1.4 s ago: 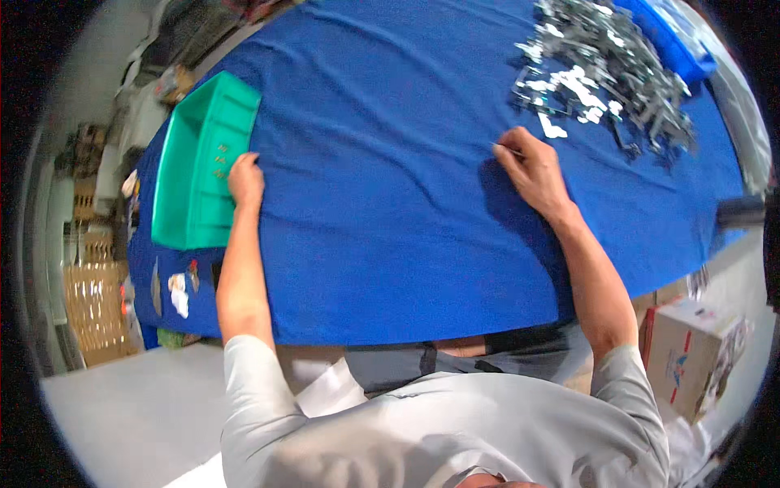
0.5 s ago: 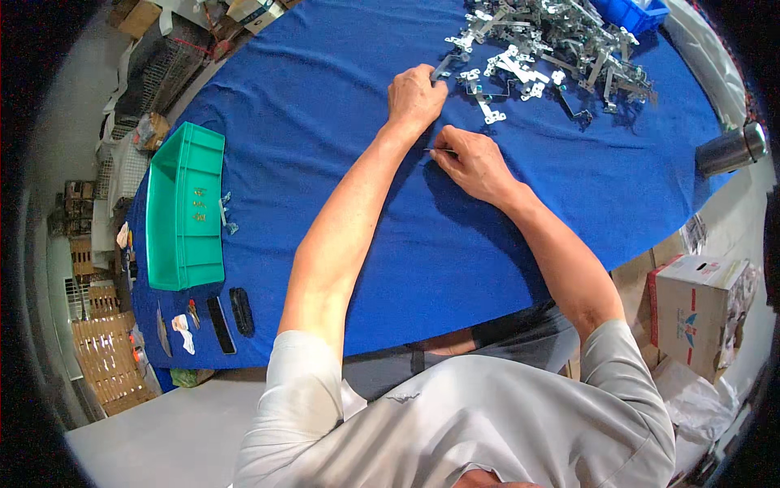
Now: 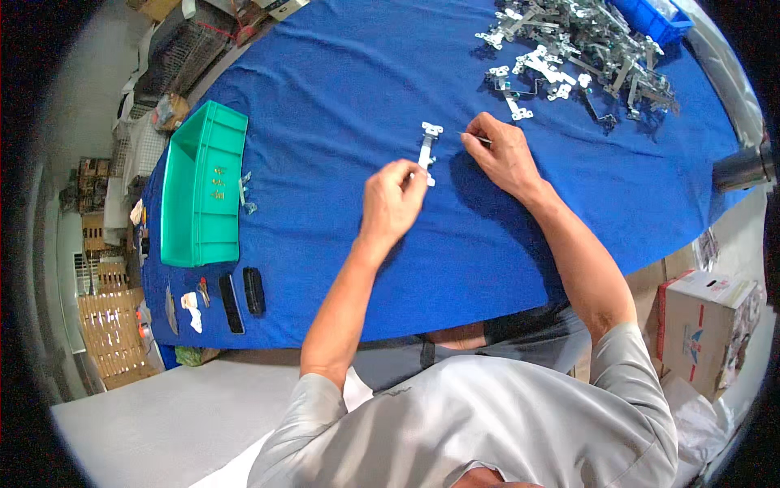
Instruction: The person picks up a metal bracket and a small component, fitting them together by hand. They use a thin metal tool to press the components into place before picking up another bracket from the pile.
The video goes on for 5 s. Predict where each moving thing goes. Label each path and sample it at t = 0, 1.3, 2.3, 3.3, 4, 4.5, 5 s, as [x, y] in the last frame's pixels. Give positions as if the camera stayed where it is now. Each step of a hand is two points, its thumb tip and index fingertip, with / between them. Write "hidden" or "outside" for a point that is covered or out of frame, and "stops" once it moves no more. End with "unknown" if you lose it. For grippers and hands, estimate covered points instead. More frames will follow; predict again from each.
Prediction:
silver metal bracket: [427, 151] [441, 168] stops
left hand: [423, 168]/[419, 167] [440, 147]/[437, 134] [445, 146]/[441, 134] [449, 146]/[447, 133] [444, 149]/[447, 135] stops

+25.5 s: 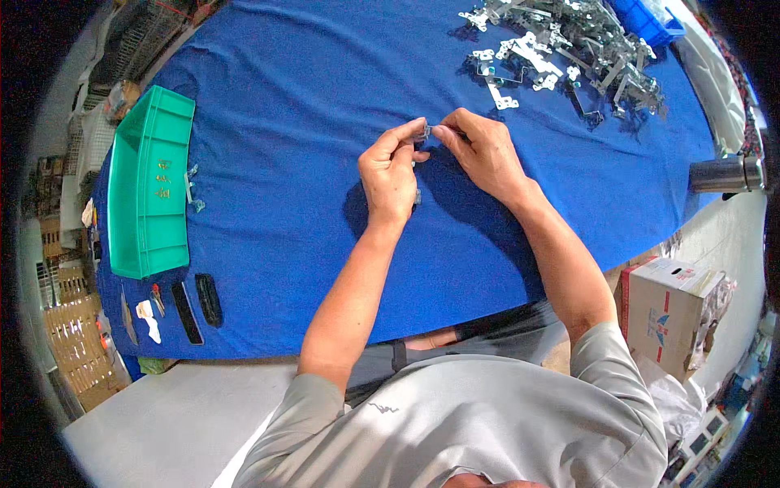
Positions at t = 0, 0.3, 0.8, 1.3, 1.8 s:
left hand: [411, 135]/[422, 121] [411, 136]/[421, 120] [410, 132]/[401, 104] [379, 115]/[394, 106] [414, 128]/[414, 114]

